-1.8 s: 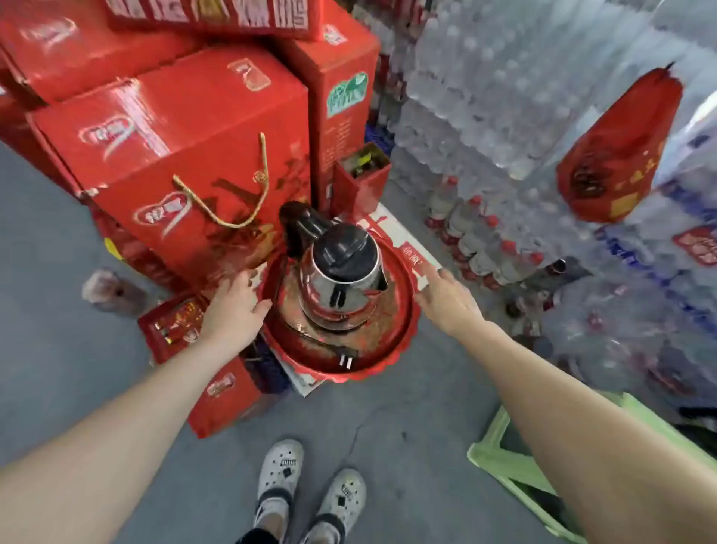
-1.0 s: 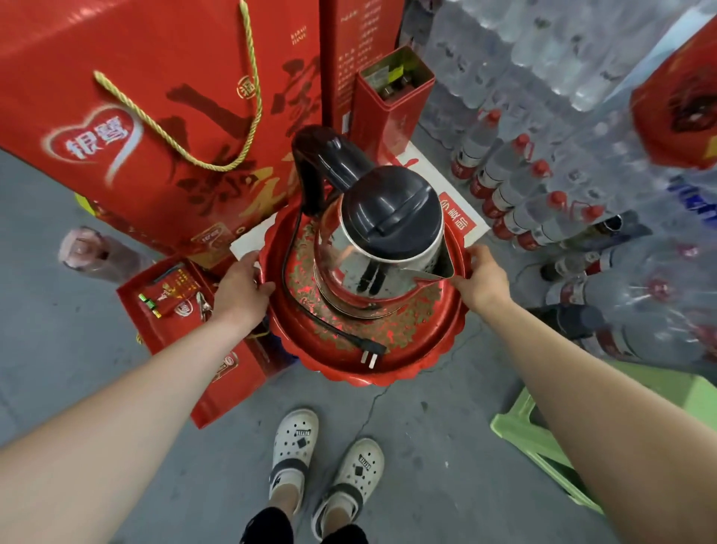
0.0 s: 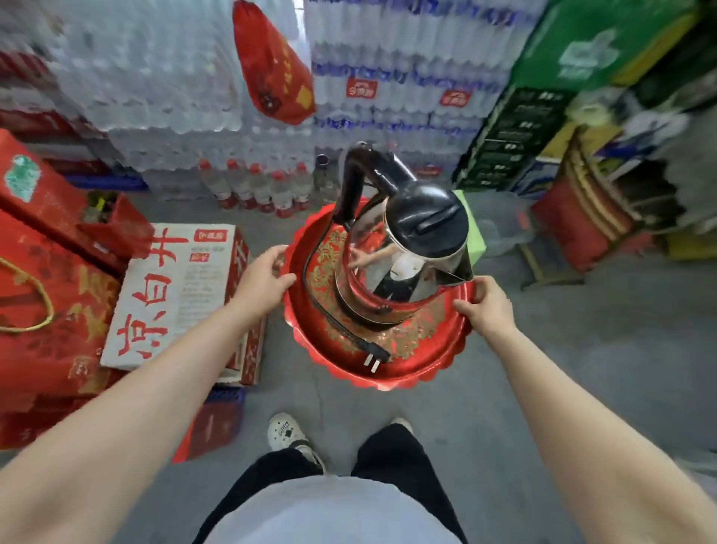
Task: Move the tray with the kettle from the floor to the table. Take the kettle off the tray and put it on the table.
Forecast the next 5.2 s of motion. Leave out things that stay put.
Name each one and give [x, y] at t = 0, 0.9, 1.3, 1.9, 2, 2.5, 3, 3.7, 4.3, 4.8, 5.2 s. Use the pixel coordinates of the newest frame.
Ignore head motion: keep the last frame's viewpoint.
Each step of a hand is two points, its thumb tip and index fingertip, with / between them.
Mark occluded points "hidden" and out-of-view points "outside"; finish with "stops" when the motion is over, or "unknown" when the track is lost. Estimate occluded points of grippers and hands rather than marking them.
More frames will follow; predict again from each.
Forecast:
red round tray: [376, 308] outside outside outside outside outside outside outside outside outside outside
steel electric kettle with black handle: [401, 247] outside outside outside outside outside outside outside outside outside outside
left hand: [293, 279]/[291, 250] [686, 222]/[693, 205] outside outside outside outside outside outside outside outside outside
right hand: [453, 302]/[469, 285] outside outside outside outside outside outside outside outside outside outside

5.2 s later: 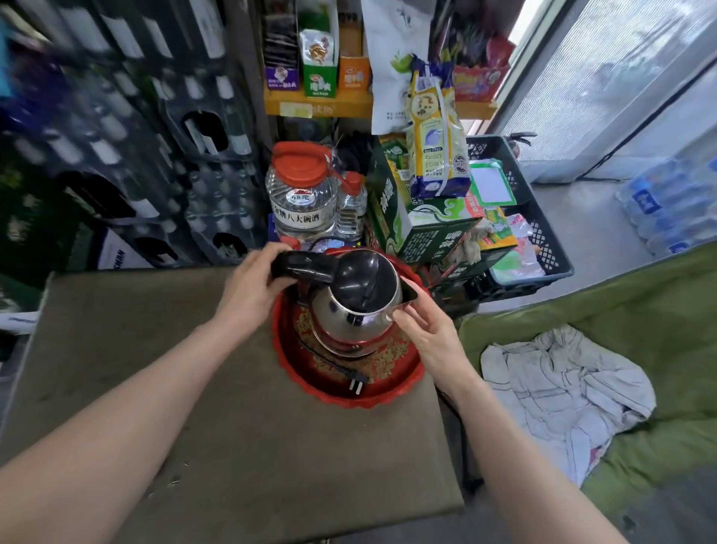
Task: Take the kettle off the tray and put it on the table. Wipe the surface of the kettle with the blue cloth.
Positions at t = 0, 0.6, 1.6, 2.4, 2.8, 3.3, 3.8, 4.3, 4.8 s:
steel electric kettle with black handle: [354, 299] [117, 382] outside outside hidden hidden hidden hidden hidden
blue cloth: [110, 439] [110, 439] [110, 439] outside outside outside outside outside outside
left hand: [296, 276]/[294, 256] [51, 381]/[29, 346] outside outside outside outside outside outside outside
right hand: [396, 315]/[396, 282] [247, 319]/[224, 281] [45, 352]/[28, 320] outside outside outside outside unknown

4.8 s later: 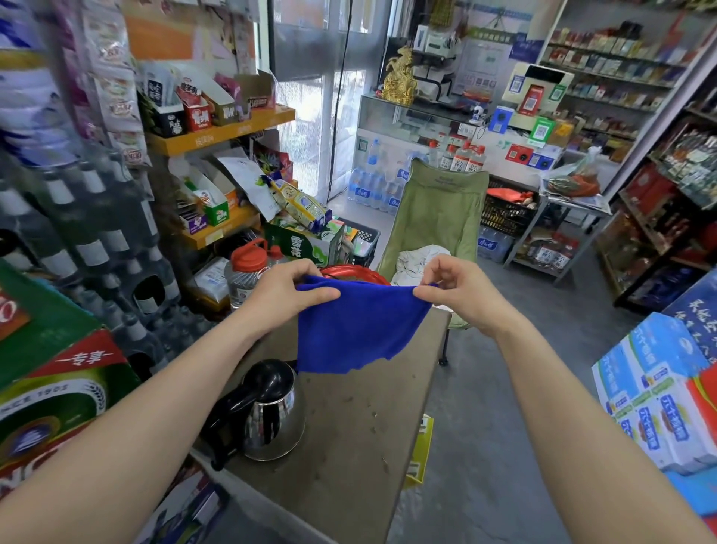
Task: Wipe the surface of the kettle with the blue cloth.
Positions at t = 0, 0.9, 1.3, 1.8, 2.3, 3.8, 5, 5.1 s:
steel electric kettle with black handle: [267, 408] [267, 408] [267, 408] [267, 408] [260, 392] outside outside outside
blue cloth: [356, 324] [367, 298] [359, 382] [331, 414] [318, 413] [292, 452] [279, 447] [279, 444]
left hand: [337, 290]/[322, 291] [356, 262]/[366, 256] [355, 373]/[336, 327] [311, 375]/[304, 367] [248, 427]/[232, 414] [254, 430]/[259, 427] [246, 437]/[250, 437] [245, 438]/[251, 440]
right hand: [413, 293]/[424, 287] [380, 316]/[374, 286] [359, 358]/[369, 329] [324, 399]/[327, 381] [323, 398]/[324, 378] [283, 461]/[289, 426] [276, 462]/[278, 421] [277, 456]/[277, 419]

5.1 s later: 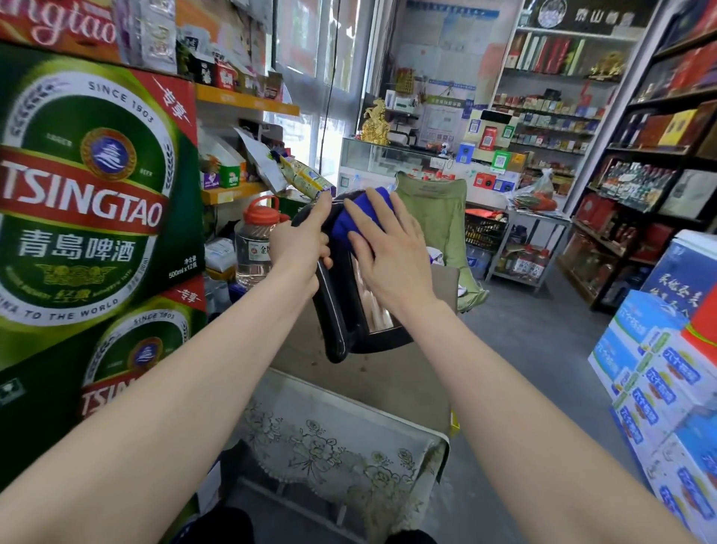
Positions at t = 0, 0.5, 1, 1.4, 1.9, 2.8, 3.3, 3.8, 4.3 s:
steel electric kettle with black handle: [367, 283] [348, 272] [356, 281] [346, 277] [360, 276] [356, 281] [363, 286] stops
blue cloth: [358, 219] [340, 222] [350, 218] [372, 255] [376, 236] [396, 275] [390, 265] [384, 277] [380, 261]
left hand: [330, 193]/[328, 217] [309, 189]/[311, 213] [317, 201]/[315, 223] [292, 209]/[298, 233] [304, 215]/[306, 232] [303, 225]/[303, 242] [345, 240]/[328, 254] [334, 237]/[321, 246] [341, 236]/[335, 226]
right hand: [356, 233]/[352, 203] [336, 244]/[331, 209] [350, 229]/[348, 198] [377, 228]/[375, 209] [380, 207]/[375, 198] [408, 256]/[404, 248] [407, 240]/[406, 224] [388, 273]/[397, 245] [363, 268]/[369, 238]

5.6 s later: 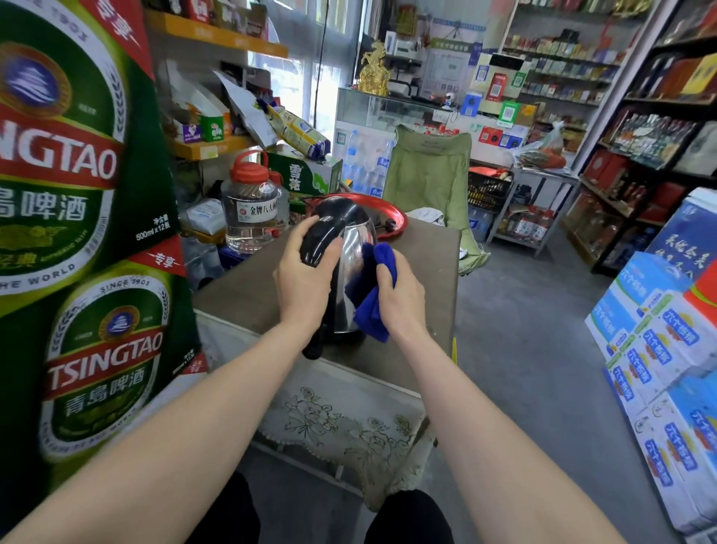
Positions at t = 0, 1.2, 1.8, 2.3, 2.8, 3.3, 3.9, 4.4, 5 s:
steel electric kettle with black handle: [343, 269] [336, 269] [364, 240] [357, 245] [346, 244] [343, 269] [345, 283] [347, 267] [349, 210]
blue cloth: [375, 289] [234, 235] [326, 216] [329, 205] [317, 226] [328, 288] [330, 269] [338, 247] [348, 224]
left hand: [338, 237]/[323, 215] [226, 194]/[240, 215] [362, 223]/[340, 177] [358, 229]/[342, 176] [328, 195]/[286, 152] [370, 312]/[359, 259] [343, 266]/[315, 232] [341, 238]/[324, 202] [373, 239]/[363, 181]
right hand: [385, 266]/[383, 249] [325, 256]/[365, 243] [386, 187]/[399, 186] [393, 176]/[405, 181] [382, 189]/[394, 183] [385, 241]/[386, 234] [357, 237]/[373, 243] [368, 224]/[381, 227] [400, 175]/[408, 178]

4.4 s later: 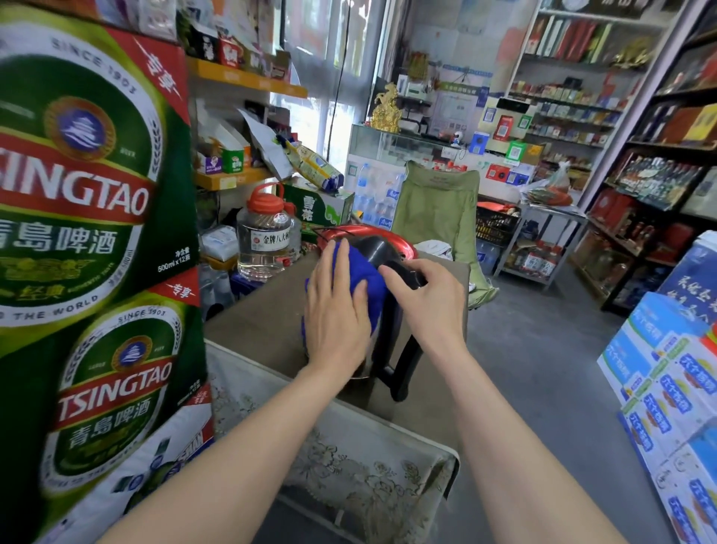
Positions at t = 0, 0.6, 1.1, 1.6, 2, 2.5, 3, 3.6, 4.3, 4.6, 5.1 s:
steel electric kettle with black handle: [361, 305] [367, 251] [367, 268] [366, 270] [372, 279] [376, 273] [364, 278] [368, 284] [372, 282] [364, 280] [377, 262]
blue cloth: [353, 286] [364, 265] [369, 263] [374, 261] [371, 251] [384, 233] [359, 252] [368, 259] [348, 277] [365, 262] [356, 281]
left hand: [357, 277]/[341, 241] [389, 280]/[382, 225] [401, 281]/[403, 229] [401, 252]/[397, 211] [394, 217]/[381, 185] [379, 195]/[375, 174] [348, 217]/[350, 212] [380, 237]/[363, 204] [381, 277]/[359, 234] [395, 260]/[376, 216] [394, 305]/[406, 261]
right hand: [383, 265]/[396, 266] [418, 220]/[425, 223] [446, 244]/[447, 277] [442, 248]/[441, 281] [441, 237]/[434, 264] [424, 229]/[429, 238] [420, 231]/[422, 246] [423, 236]/[426, 262] [429, 238]/[429, 262] [427, 237]/[426, 268] [448, 233]/[457, 276]

